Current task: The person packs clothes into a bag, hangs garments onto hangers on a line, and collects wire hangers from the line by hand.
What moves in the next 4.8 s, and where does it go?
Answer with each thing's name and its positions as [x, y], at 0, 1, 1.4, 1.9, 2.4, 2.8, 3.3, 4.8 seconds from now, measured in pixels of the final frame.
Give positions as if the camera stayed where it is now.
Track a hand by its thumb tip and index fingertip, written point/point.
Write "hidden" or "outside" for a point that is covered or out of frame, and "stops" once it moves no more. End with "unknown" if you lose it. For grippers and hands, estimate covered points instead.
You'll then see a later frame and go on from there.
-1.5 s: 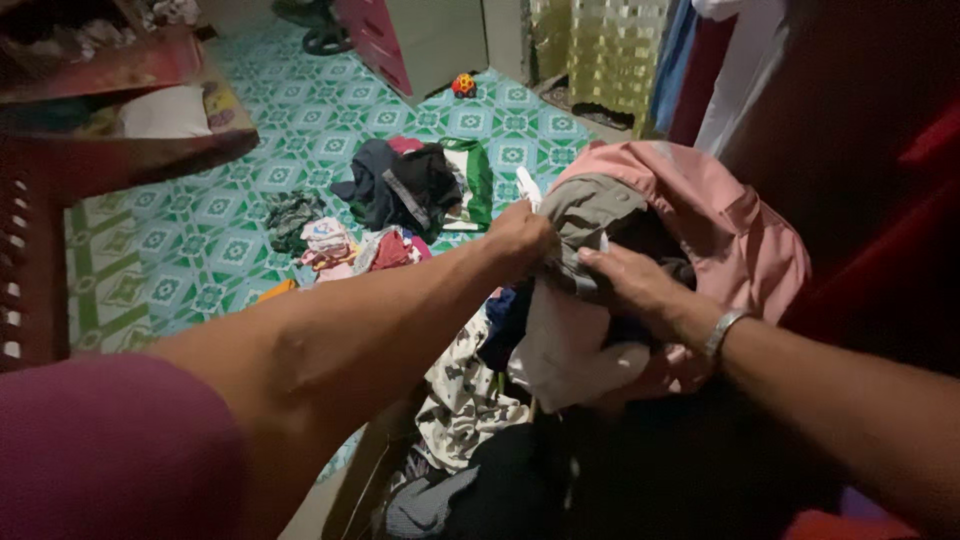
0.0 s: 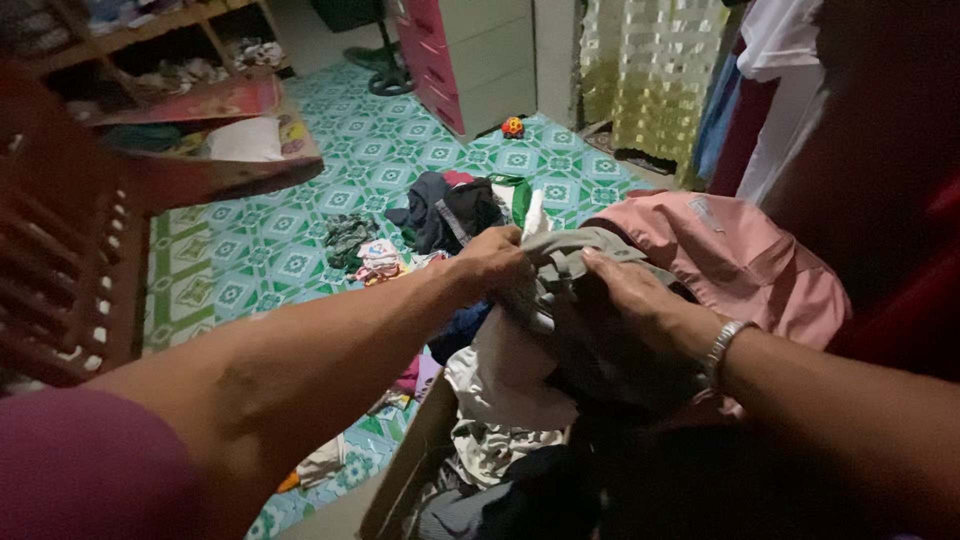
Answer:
gray-green shorts: [593, 307] [564, 298] [549, 313] [549, 329] [544, 361] [500, 447] stops
white cloth: [513, 368] [456, 369] [466, 388] [480, 423] [462, 439] stops
blue and white basketball jersey: hidden hidden hidden hidden hidden hidden [674, 297] [644, 289]
left hand: [528, 270]/[526, 258] [485, 246]/[495, 235] [479, 278]/[483, 263] [487, 307]/[489, 295] [506, 310]/[518, 292] [552, 288]/[562, 273] [632, 313]/[641, 278] [633, 272]/[643, 258]
right hand: [588, 251]/[573, 281] [541, 227]/[550, 252] [518, 262]/[517, 271] [519, 290]/[525, 293] [529, 345]/[527, 336] [559, 310]/[556, 302] [694, 282]/[676, 268] [657, 286]/[644, 258]

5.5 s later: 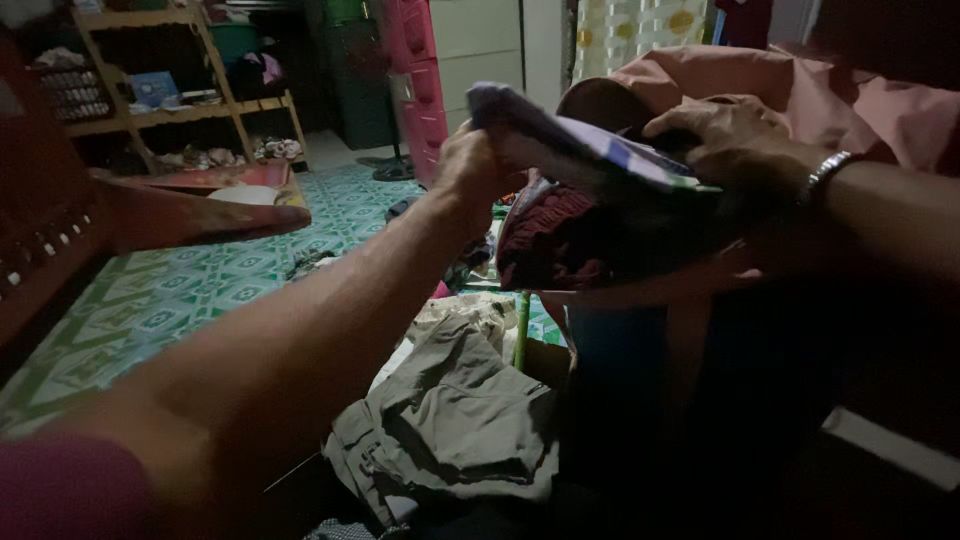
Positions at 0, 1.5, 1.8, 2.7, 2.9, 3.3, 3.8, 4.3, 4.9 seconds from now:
blue and white basketball jersey: [585, 147] [526, 237] [505, 265] [457, 292] [458, 288] [448, 301] [437, 264] [417, 169] outside
left hand: [498, 130]/[512, 121] [480, 184]/[468, 147] [461, 219]/[469, 201] [463, 264]/[459, 213] [452, 240]/[458, 218] [429, 261]/[449, 253] [424, 242]/[444, 224] [399, 115]/[423, 112] outside
right hand: [674, 163]/[647, 130] [485, 153]/[483, 155] [464, 176]/[461, 163] [481, 199]/[468, 196] [476, 192]/[469, 185] [457, 222]/[449, 217] [445, 195]/[441, 189] [432, 93]/[425, 87] outside

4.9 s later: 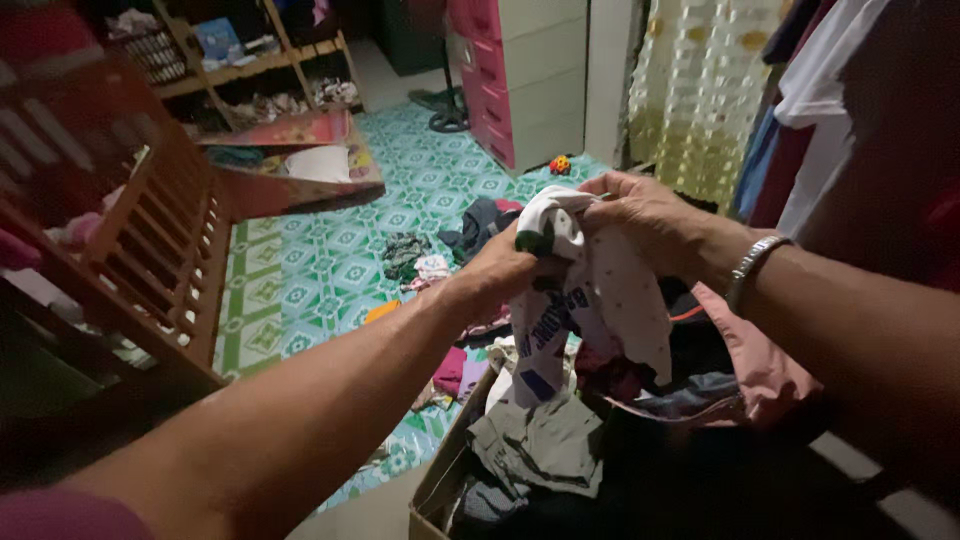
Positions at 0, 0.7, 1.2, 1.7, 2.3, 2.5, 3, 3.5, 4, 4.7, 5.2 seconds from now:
blue and white basketball jersey: [578, 293] [615, 238] [661, 214] [653, 196] [684, 230] [695, 228] [680, 233] [671, 244] [702, 195] [716, 228] [648, 241]
left hand: [567, 269]/[577, 230] [574, 175]/[589, 175] [654, 93]/[669, 96] [644, 113]/[640, 86] [672, 142]/[677, 149] [695, 92]/[702, 107] [671, 58]/[691, 51] [630, 167]/[620, 172] [711, 116]/[686, 61] [704, 75]/[690, 102] [700, 16]/[707, 37]
right hand: [580, 221]/[572, 203] [678, 146]/[674, 148] [741, 95]/[709, 136] [731, 49]/[703, 78] [779, 35]/[735, 66] [802, 3]/[752, 49] [736, 132]/[721, 132] [818, 2]/[781, 5] outside [833, 29]/[811, 45] [709, 222]/[697, 234]

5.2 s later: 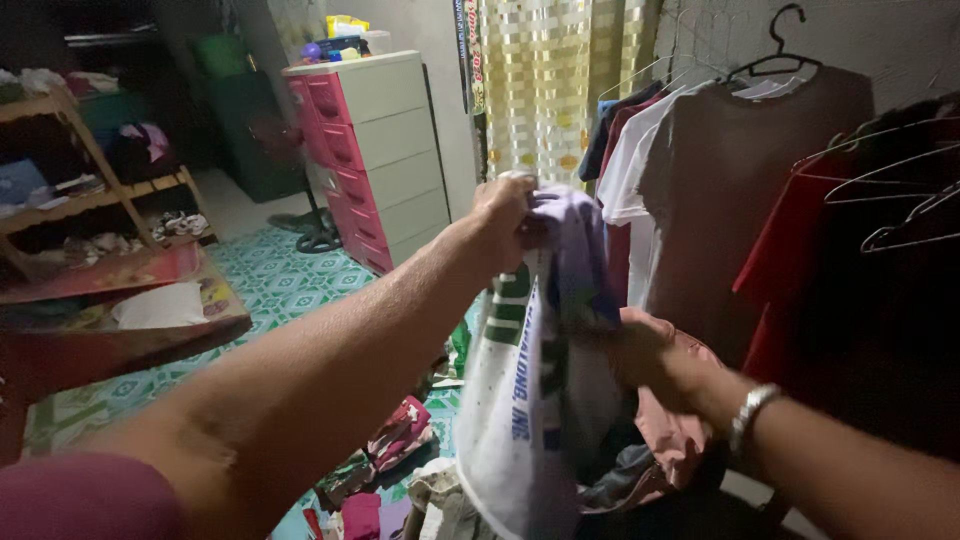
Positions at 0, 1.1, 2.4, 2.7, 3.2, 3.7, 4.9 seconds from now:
blue and white basketball jersey: [537, 360] [576, 339] [632, 352] [626, 358] [634, 359] [692, 402] [844, 364]
left hand: [532, 182]/[541, 195] [568, 229]/[563, 232] [559, 141]/[566, 155] [624, 142]/[629, 168] [663, 184]/[655, 190] [714, 166]/[705, 172] [947, 155]/[921, 161]
right hand: [581, 336]/[574, 344] [598, 212]/[576, 201] [680, 231]/[670, 242] [666, 215]/[644, 231] [721, 217]/[699, 204] [811, 226]/[779, 222] outside

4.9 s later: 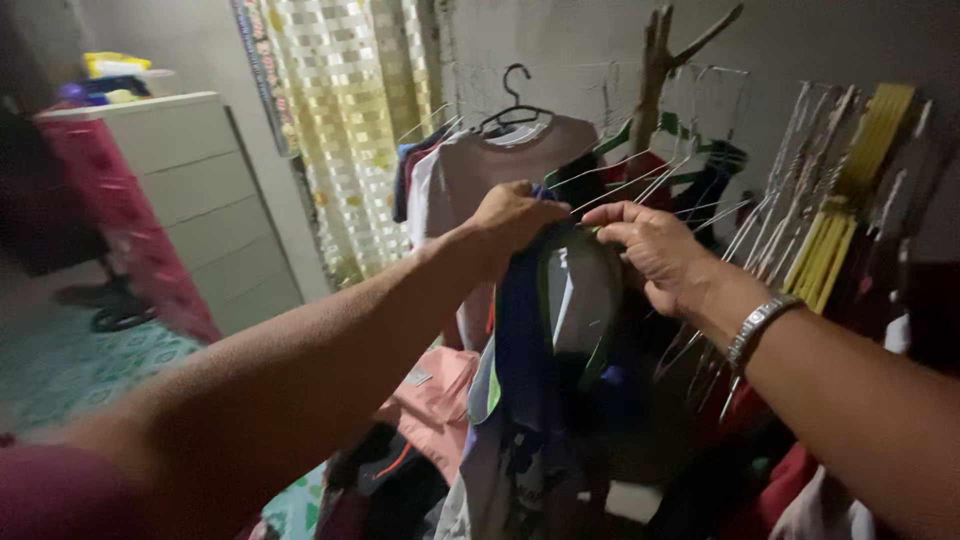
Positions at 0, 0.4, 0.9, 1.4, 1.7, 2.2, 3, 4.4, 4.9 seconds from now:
blue and white basketball jersey: [540, 382] [528, 345] [540, 363] [552, 372] [553, 374] [561, 374] [572, 355] [593, 368] [566, 359]
white wire hanger: hidden [652, 196] [652, 196] [657, 199] [653, 203] [664, 194] [664, 185] [672, 191] [646, 201]
left hand: [569, 206]/[562, 208] [591, 227]/[577, 227] [592, 246]/[602, 245] [590, 266]/[619, 256] [611, 262]/[622, 254] [627, 256]/[623, 261] [632, 216]/[635, 214] [639, 226]/[640, 228] [624, 231]/[622, 233]
right hand: [598, 235]/[587, 222] [629, 202]/[635, 201] [640, 208]/[654, 210] [648, 208]/[651, 210] [656, 193]/[660, 194] [659, 192]/[663, 191] [662, 185]/[666, 183] [666, 185]/[671, 183] [631, 201]/[639, 199]

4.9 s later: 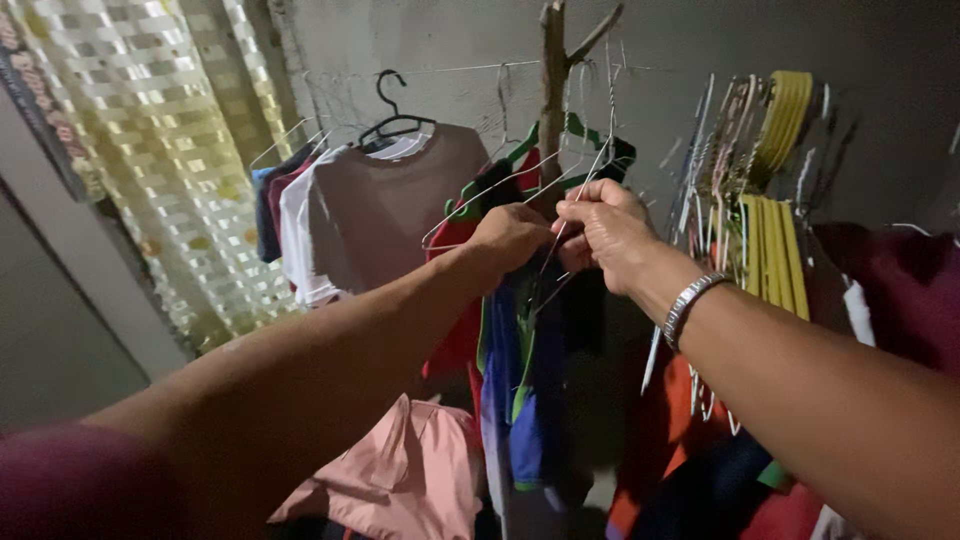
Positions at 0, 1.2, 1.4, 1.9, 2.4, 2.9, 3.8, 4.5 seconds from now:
blue and white basketball jersey: [518, 390] [489, 482] [472, 504] outside outside outside [493, 452] [527, 407]
white wire hanger: [582, 202] [525, 269] [503, 281] [371, 382] [316, 401] [379, 344] [566, 230] [619, 186]
left hand: [553, 236]/[550, 238] [472, 267]/[443, 233] [447, 288]/[422, 255] [325, 315]/[297, 281] [263, 325]/[246, 291] [344, 306]/[354, 281] [480, 278]/[506, 243] [566, 251]/[562, 257]
right hand: [561, 203]/[568, 201] [493, 298]/[494, 280] [461, 336]/[454, 312] [293, 487]/[284, 454] [238, 501]/[243, 465] [355, 401]/[333, 372] [531, 230]/[528, 220] [599, 166]/[592, 169]

